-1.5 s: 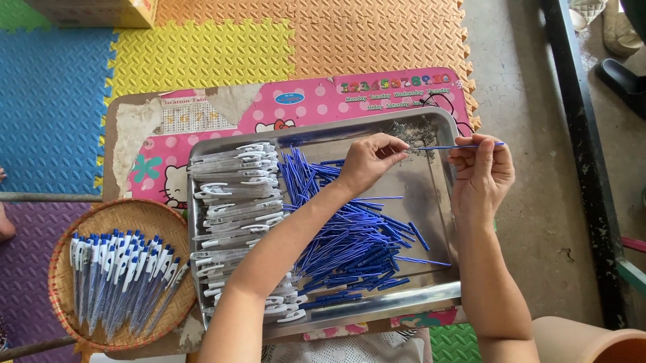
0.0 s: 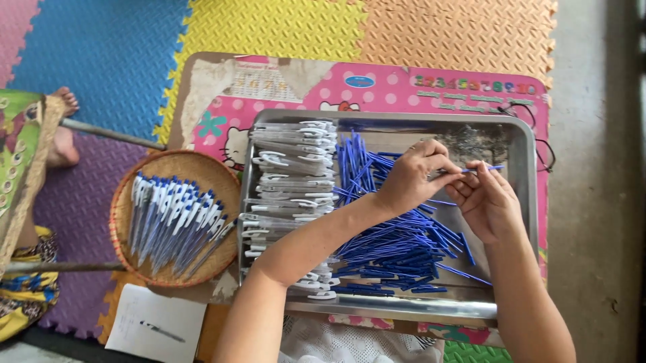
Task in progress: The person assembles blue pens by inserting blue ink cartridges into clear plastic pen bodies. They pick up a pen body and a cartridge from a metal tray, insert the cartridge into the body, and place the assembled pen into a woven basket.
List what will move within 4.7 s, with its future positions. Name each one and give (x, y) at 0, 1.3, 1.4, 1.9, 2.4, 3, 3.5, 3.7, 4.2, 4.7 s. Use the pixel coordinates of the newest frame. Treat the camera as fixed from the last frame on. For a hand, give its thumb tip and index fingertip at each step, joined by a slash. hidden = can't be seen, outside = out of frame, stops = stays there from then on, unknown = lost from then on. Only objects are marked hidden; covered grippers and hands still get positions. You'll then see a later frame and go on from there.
blue ink cartridge: (474, 169) (464, 171) (463, 172) (436, 193) (424, 206) (416, 206) hidden hidden hidden hidden
clear pen body with white clip: hidden hidden hidden (363, 213) (361, 223) (380, 232) (377, 211) (348, 209) (338, 196) (338, 196)
left hand: (458, 174)/(456, 172) (304, 150)/(309, 141) (310, 160)/(310, 149) (374, 220)/(384, 204) (376, 229)/(382, 208) (382, 238)/(398, 221) (374, 226)/(388, 208) (349, 200)/(359, 182) (332, 184)/(336, 164) (334, 183)/(336, 164)
right hand: (484, 169)/(468, 165) (473, 172)/(462, 166) (472, 170)/(459, 166) (442, 196)/(427, 188) (423, 210)/(410, 203) (410, 217)/(425, 175) (410, 230)/(416, 183) (439, 189)/(428, 175) (465, 245)/(473, 230) (455, 255)/(456, 244)

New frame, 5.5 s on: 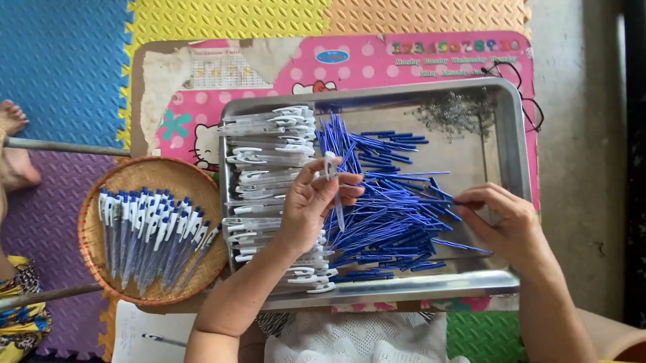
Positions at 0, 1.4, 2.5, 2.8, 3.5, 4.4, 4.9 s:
clear pen body with white clip: (335, 192) (363, 221) (380, 219) (393, 210) (395, 208) (392, 205) (391, 203)
dark blue pen plunger: (450, 202) (411, 200) (411, 199) (429, 185) (420, 188) (420, 185) (425, 186)
left hand: (334, 183)/(339, 164) (373, 222)/(380, 200) (388, 229)/(392, 207) (380, 234)/(389, 216) (379, 228)/(389, 213) (378, 224)/(387, 212) (373, 215)/(380, 203)
right hand: (459, 211)/(457, 202) (417, 198)/(408, 194) (404, 201)/(397, 200) (434, 193)/(424, 171) (382, 217)/(376, 179) (426, 178)/(382, 196) (389, 216)/(384, 179)

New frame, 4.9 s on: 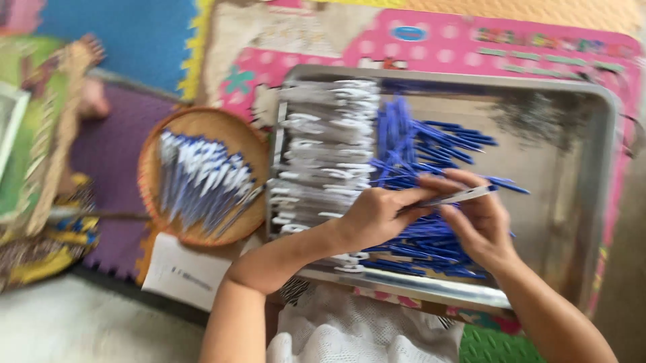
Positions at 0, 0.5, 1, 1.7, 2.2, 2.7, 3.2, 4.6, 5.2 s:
clear pen body with white clip: (447, 200) (161, 161) hidden hidden hidden hidden hidden hidden hidden
blue ink cartridge: hidden hidden hidden hidden (433, 285) (525, 270) (544, 181) (521, 194) (511, 208)
left hand: (424, 208)/(436, 197) (174, 187)/(165, 171) (223, 167)/(208, 145) (419, 144)/(432, 128) (534, 142)/(531, 146) (549, 130)/(563, 111) (419, 188)/(423, 179) (412, 195)/(418, 181) (411, 202)/(412, 192)
right hand: (442, 212)/(446, 172) (492, 184)/(489, 154) (621, 174)/(618, 150) (437, 186)/(435, 179) (437, 268)/(420, 258) (475, 248)/(477, 244) (528, 187)/(530, 178) (513, 200)/(503, 186) (501, 210)/(489, 201)

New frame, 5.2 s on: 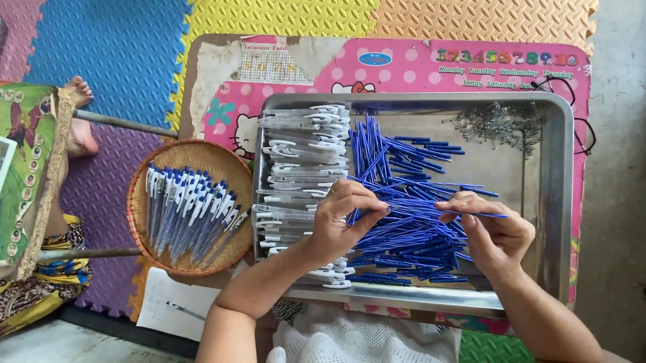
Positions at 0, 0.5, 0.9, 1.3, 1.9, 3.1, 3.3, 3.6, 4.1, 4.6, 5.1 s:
blue ink cartridge: (472, 214) (430, 209) (436, 193) (466, 181) (487, 199) (445, 203) (484, 193) (461, 210) hidden hidden hidden
clear pen body with white clip: hidden hidden hidden hidden (357, 177) (364, 209) (402, 205) (411, 228) (375, 192) (360, 182) (395, 212)
left hand: (384, 216)/(383, 206) (390, 220)/(392, 214) (367, 198)/(363, 170) (277, 157)/(294, 145) (370, 188)/(371, 172) (391, 217)/(382, 203) (373, 198)/(383, 172) (391, 243)/(405, 228) (375, 214)/(390, 200) (363, 201)/(375, 187) (382, 221)/(403, 208)
right hand: (463, 217)/(453, 210) (435, 212)/(422, 207) (446, 192)/(434, 191) (482, 181)/(468, 178) (487, 202)/(474, 192) (440, 204)/(423, 200) (477, 199)/(463, 191) (455, 216)/(454, 192) (476, 198)/(470, 194) (458, 254)/(458, 247) (504, 175)/(506, 164)

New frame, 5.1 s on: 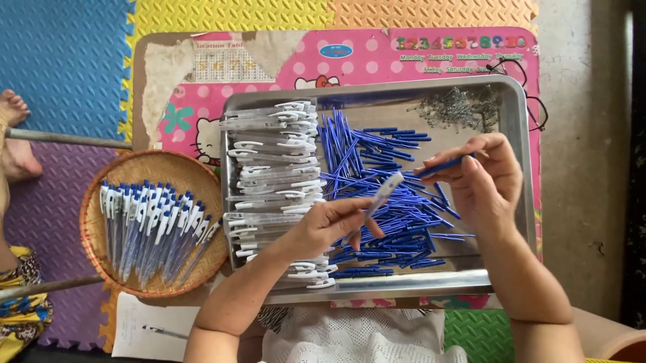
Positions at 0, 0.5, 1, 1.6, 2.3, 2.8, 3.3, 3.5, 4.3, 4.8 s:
clear pen body with white clip: (373, 207) (384, 215) (388, 225) (385, 219) (378, 226) (392, 203) (396, 208) (393, 202) (163, 205) hidden
dark blue pen plunger: (444, 165) (435, 175) (431, 186) (420, 183) (409, 184) (411, 179) (422, 188) (421, 180) hidden hidden
left hand: (361, 217)/(380, 201) (371, 227)/(390, 209) (373, 239)/(392, 223) (373, 233)/(391, 218) (367, 239)/(385, 219) (380, 228)/(389, 205) (377, 224)/(390, 208) (375, 222)/(387, 210) (168, 220)/(157, 203) (166, 213)/(154, 196)
right hand: (474, 160)/(475, 149) (451, 171)/(449, 157) (439, 182)/(433, 171) (422, 188)/(411, 180) (418, 206)/(408, 183) (383, 216)/(385, 175) (423, 179)/(391, 204) (427, 172)/(384, 197) (424, 182)/(413, 152) (465, 162)/(459, 136)

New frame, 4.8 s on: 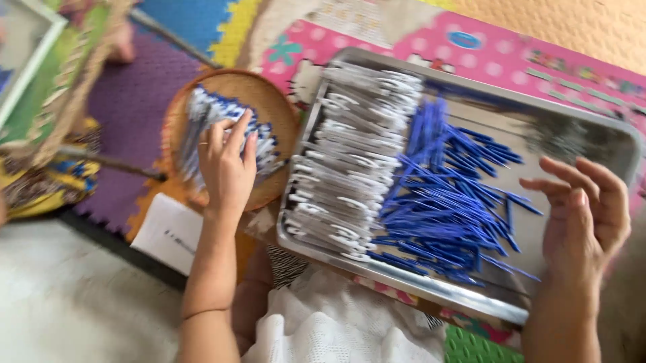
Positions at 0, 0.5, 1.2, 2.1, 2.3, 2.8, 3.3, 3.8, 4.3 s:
blue ink cartridge: hidden hidden hidden (616, 178) (600, 184) (566, 199) (548, 194) (485, 185) (497, 179)
small metal spring: hidden hidden hidden (513, 195) (512, 182) (473, 178) (474, 178) (467, 174) (471, 180)
left hand: (251, 133)/(249, 113) (442, 162)/(448, 171) (617, 184)/(625, 171) (499, 196)/(505, 193) (501, 188)/(517, 185) (456, 186)/(470, 173) (456, 183)/(471, 174) (455, 179)/(468, 165) (355, 94)/(373, 61)
right hand: (578, 195)/(579, 167) (614, 179)/(607, 171) (543, 193)/(546, 186) (616, 184)/(620, 170) (607, 188)/(614, 174) (565, 200)/(576, 195) (544, 195)/(550, 191) (503, 190)/(498, 182) (519, 185)/(511, 174)

